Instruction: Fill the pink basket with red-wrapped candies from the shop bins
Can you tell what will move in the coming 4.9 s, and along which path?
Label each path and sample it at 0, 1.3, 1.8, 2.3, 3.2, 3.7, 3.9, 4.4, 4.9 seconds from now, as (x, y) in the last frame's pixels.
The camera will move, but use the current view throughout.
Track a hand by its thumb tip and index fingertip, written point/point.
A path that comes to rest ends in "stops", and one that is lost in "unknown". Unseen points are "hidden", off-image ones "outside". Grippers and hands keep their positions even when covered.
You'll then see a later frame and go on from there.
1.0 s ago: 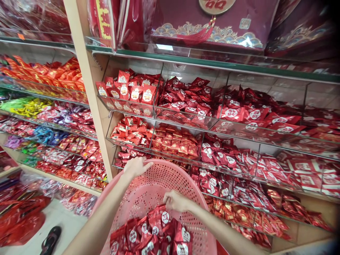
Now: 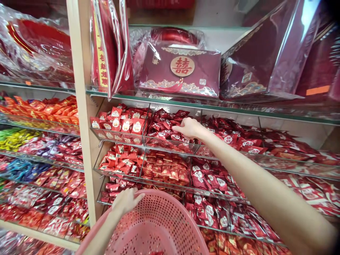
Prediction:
pink plastic basket: (146, 228) (147, 221) (146, 221) (145, 220) (146, 219) (145, 220) (144, 223) (145, 249) outside
handful of dark red candies: hidden hidden hidden hidden hidden hidden (173, 129) (171, 125) (133, 254)
right hand: (172, 129)/(181, 133) (157, 132)/(163, 131) (154, 139)/(162, 132) (160, 140)/(162, 128) unknown

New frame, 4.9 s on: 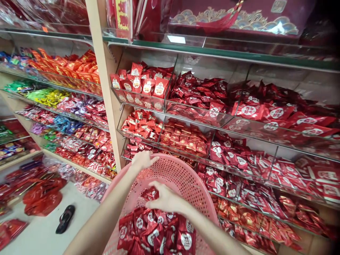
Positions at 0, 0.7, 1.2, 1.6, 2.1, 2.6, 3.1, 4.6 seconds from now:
pink plastic basket: (159, 207) (161, 208) (162, 209) (162, 210) (162, 210) (160, 211) (158, 210) (159, 191)
handful of dark red candies: (151, 194) (148, 205) hidden hidden hidden hidden hidden hidden
right hand: (147, 207)/(148, 186) (142, 214)/(145, 196) unknown

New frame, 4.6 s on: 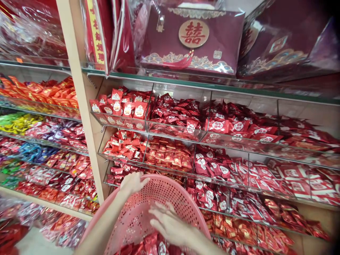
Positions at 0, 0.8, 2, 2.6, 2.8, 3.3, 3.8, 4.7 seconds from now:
pink plastic basket: (148, 221) (151, 200) (150, 198) (147, 209) (147, 219) (147, 241) stops
red candy packet with white label: (191, 127) (191, 127) (193, 115) (189, 117) (190, 116) (175, 183) (164, 244) outside
right hand: (154, 222)/(148, 214) (183, 121)/(178, 113) (191, 107)/(196, 113) (187, 112)/(191, 116) (191, 106)/(192, 111) (175, 170)/(173, 176) (161, 230)/(163, 236) (150, 246)/(147, 246)

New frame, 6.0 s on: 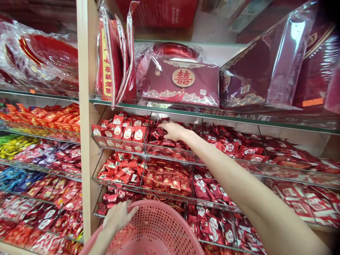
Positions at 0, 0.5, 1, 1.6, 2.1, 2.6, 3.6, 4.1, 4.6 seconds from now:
pink plastic basket: (144, 232) (143, 232) (142, 238) outside outside outside outside (147, 240) (148, 234)
red candy packet with white label: hidden hidden (165, 125) outside outside outside hidden hidden hidden
left hand: (137, 205)/(131, 207) (136, 205)/(130, 205) (135, 205)/(129, 205) (139, 207)/(130, 206) (143, 210)/(133, 209) (142, 209)/(133, 209) (143, 206)/(136, 206) stops
right hand: (166, 136)/(158, 127) (159, 129)/(157, 129) (166, 125)/(161, 124) (162, 243)/(176, 250) outside outside (159, 184)/(154, 184) (174, 124)/(174, 124) (177, 138)/(172, 126)

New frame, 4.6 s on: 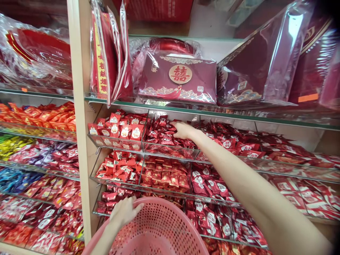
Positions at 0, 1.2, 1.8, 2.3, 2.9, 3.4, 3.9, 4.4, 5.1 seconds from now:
pink plastic basket: (148, 231) (147, 225) (147, 227) (147, 230) (146, 234) (145, 236) (143, 242) (144, 247) outside
handful of dark red candies: hidden hidden hidden hidden (187, 138) (187, 137) (186, 139) (187, 139) (168, 235)
right hand: (175, 136)/(169, 124) (175, 130)/(173, 125) (181, 129)/(172, 126) (190, 129)/(188, 124) (180, 144)/(187, 133) (183, 145)/(185, 140) (187, 151)/(183, 141) (187, 152)/(183, 142) outside/(161, 226)

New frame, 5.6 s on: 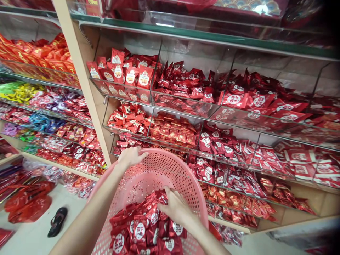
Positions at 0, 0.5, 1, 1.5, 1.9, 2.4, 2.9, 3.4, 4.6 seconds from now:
pink plastic basket: (149, 204) (149, 207) (150, 208) (152, 209) (152, 209) (151, 209) (149, 208) (150, 208) (150, 178)
handful of dark red candies: (163, 198) (159, 191) (142, 189) (119, 214) (110, 234) hidden hidden hidden hidden
red candy packet with white label: hidden hidden hidden hidden hidden outside (121, 238) (135, 229) hidden
right hand: (160, 205)/(163, 192) (153, 197)/(157, 179) (133, 193)/(134, 187) (113, 223)/(117, 211) (104, 253)/(109, 229) (117, 246)/(115, 226) (121, 227)/(119, 205) (135, 216)/(131, 217) (183, 93)/(178, 84)

